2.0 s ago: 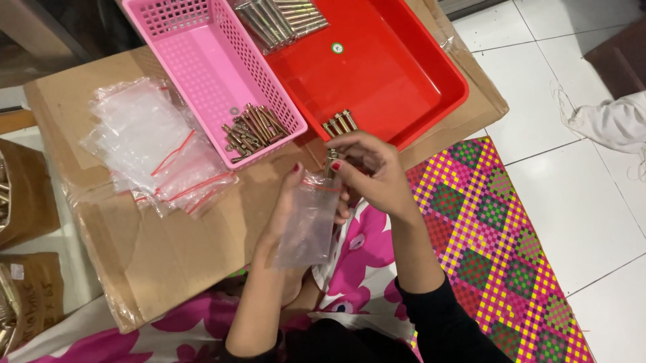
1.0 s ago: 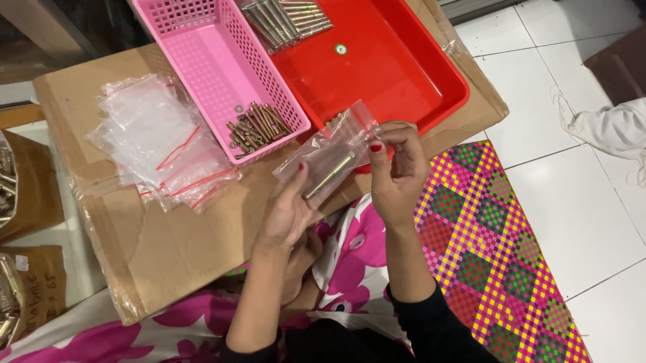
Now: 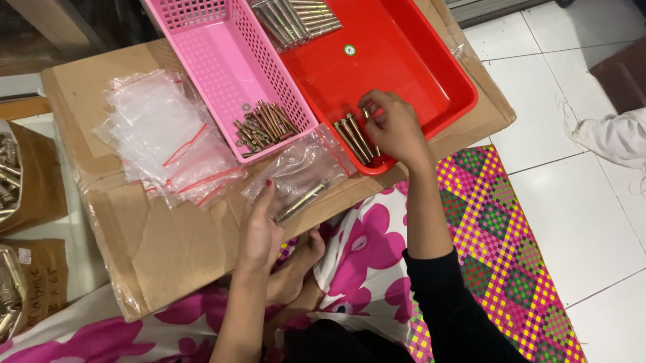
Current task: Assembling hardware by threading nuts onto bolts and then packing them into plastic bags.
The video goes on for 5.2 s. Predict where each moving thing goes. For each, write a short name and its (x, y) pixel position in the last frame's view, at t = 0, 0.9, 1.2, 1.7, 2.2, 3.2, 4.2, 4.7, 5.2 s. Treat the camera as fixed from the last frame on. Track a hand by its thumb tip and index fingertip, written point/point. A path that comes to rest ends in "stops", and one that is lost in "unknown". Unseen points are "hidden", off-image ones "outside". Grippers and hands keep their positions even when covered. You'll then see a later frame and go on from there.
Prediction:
clear zip bag with red seal: (298, 176) (297, 175) (290, 177) (291, 177) (292, 175) (295, 178) (292, 175) (291, 176) (280, 184)
brass-colored anchor bolt: (372, 131) (312, 169) (301, 184) (297, 188) (294, 189) (290, 194) (286, 195) (284, 196) hidden
brass-colored anchor bolt: (360, 135) (360, 135) (360, 135) (360, 135) (360, 135) (360, 135) (360, 127) (311, 161) (282, 187)
left hand: (272, 174)/(282, 185) (271, 179)/(286, 178) (263, 185)/(280, 183) (262, 187)/(284, 181) (265, 181)/(281, 180) (269, 189)/(282, 173) (263, 185)/(278, 177) (267, 181)/(282, 174) (260, 183)/(275, 174)
right hand: (371, 126)/(360, 108) (339, 146)/(342, 137) (335, 161)/(325, 138) (337, 157)/(334, 158) (341, 155)/(339, 155) (346, 154)/(345, 143) (381, 113)/(398, 106) (328, 144)/(344, 137) (307, 195)/(312, 162)

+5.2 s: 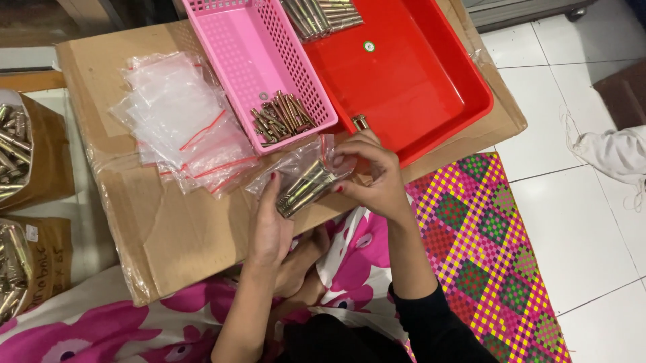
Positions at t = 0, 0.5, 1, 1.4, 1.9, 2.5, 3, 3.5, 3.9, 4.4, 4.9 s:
clear zip bag with red seal: (298, 176) (303, 172) (308, 171) (307, 173) (313, 176) (316, 178) (306, 183) (309, 183) (312, 180) stops
brass-colored anchor bolt: (364, 123) (364, 123) (364, 123) (374, 140) (365, 136) (337, 152) (305, 183) hidden hidden hidden hidden
left hand: (277, 174)/(292, 166) (281, 179)/(293, 165) (281, 177)/(293, 165) (278, 178)/(292, 166) (284, 181)/(299, 171) (289, 183)/(303, 173) (288, 185)/(300, 170) (289, 187)/(300, 171) (287, 183)/(305, 174) stops
right hand: (326, 190)/(331, 157) (350, 154)/(347, 159) (383, 116)/(368, 93) (378, 134)/(371, 113) (402, 130)/(417, 119) (368, 138)/(383, 129) (333, 170)/(335, 156) (341, 165)/(334, 157) (343, 159)/(341, 154) (359, 159)/(350, 157) (326, 184)/(339, 162)

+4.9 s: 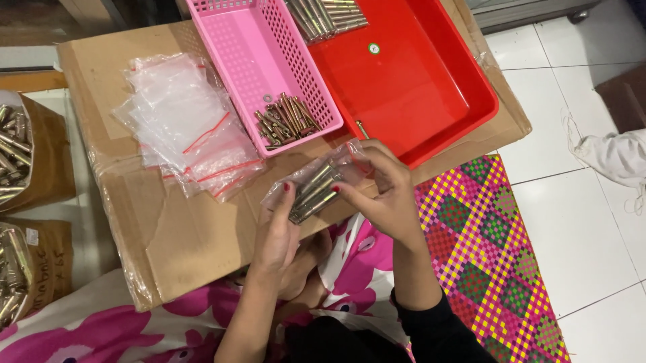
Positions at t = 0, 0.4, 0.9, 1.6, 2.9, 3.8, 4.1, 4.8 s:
clear zip bag with red seal: (318, 182) (319, 184) (322, 183) (317, 176) (321, 177) (305, 181) (306, 182) (295, 195)
brass-colored anchor bolt: (363, 130) (363, 130) (363, 130) (363, 130) (354, 149) (303, 174) hidden hidden
left hand: (290, 187)/(308, 179) (291, 187)/(312, 181) (292, 184)/(313, 186) (286, 184)/(298, 172) (295, 180)/(307, 165) (302, 185)/(309, 157) (321, 197)/(311, 160) (302, 215)/(295, 188)
right hand: (329, 185)/(342, 162) (330, 185)/(341, 170) (353, 164)/(352, 159) (384, 130)/(373, 106) (384, 136)/(395, 135) (334, 152)/(327, 139) (339, 152)/(330, 148) (309, 195)/(295, 186)

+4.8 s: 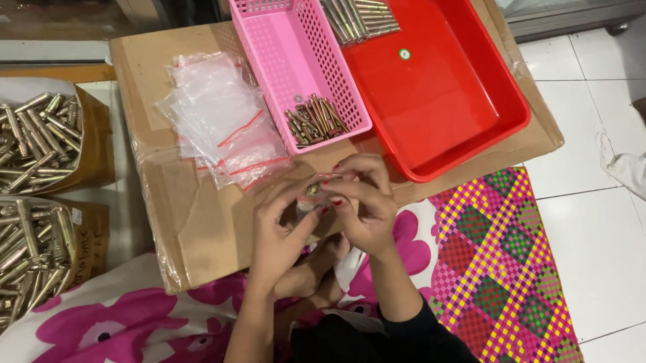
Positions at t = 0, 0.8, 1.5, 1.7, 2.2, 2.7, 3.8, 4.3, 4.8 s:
clear zip bag with red seal: (318, 192) (316, 195) (309, 196) (311, 196) (313, 195) (312, 192) (311, 197) (311, 204) (314, 206)
left hand: (323, 212)/(318, 185) (313, 215)/(302, 183) (311, 210)/(297, 191) (307, 210)/(296, 194) (307, 208)/(300, 186) (305, 207)/(297, 193) (297, 207)/(296, 202) (287, 212)/(303, 206) (288, 216)/(295, 206)
right hand: (333, 193)/(319, 183) (312, 209)/(320, 185) (309, 217)/(310, 184) (309, 208)/(312, 184) (313, 200)/(313, 189) (307, 207)/(312, 181) (314, 208)/(313, 197) (331, 204)/(321, 196) (340, 199)/(332, 196)

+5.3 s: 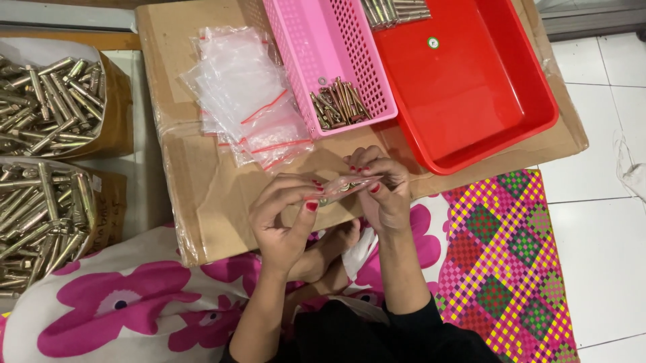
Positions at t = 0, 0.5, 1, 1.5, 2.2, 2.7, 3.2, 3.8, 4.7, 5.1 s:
clear zip bag with red seal: (343, 188) (337, 183) (326, 192) (329, 193) (333, 193) (328, 197) (326, 197) (320, 204) (322, 186) (325, 189)
left hand: (314, 198)/(321, 194) (280, 192)/(282, 185) (305, 190)/(303, 176) (304, 191)/(303, 190) (310, 194)/(310, 194) (330, 193)/(326, 189) (327, 193)/(326, 194) (334, 191)/(332, 192) (335, 180)/(323, 171) (351, 186)/(327, 188)
right hand: (371, 184)/(364, 176) (376, 178)/(369, 175) (359, 193)/(354, 192) (363, 186)/(358, 186) (365, 179)/(366, 183) (356, 185)/(354, 186) (356, 186)/(356, 188) (337, 195)/(337, 195) (358, 164)/(328, 171) (361, 167)/(331, 180)

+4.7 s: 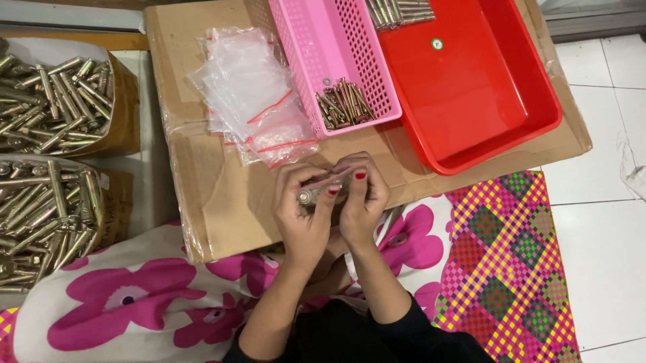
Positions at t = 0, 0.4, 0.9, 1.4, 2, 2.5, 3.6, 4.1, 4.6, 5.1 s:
clear zip bag with red seal: (325, 188) (328, 190) (324, 176) (331, 180) (332, 181) (326, 183) (338, 187) (320, 189) (308, 193) (315, 210)
left hand: (338, 182)/(326, 173) (354, 188)/(330, 189) (313, 165)/(325, 181) (313, 157)/(322, 160) (321, 189)/(323, 191) (326, 237)/(335, 215) (323, 185)/(330, 187) (303, 176)/(317, 178) (277, 183)/(305, 193) (286, 186)/(310, 211)
right hand: (361, 166)/(331, 173) (364, 169)/(334, 182) (345, 151)/(326, 166) (346, 164)/(352, 182) (346, 174)/(351, 179) (347, 171)/(349, 180) (366, 174)/(361, 164) (334, 181)/(327, 168) (328, 179)/(320, 191) (338, 192)/(325, 210)

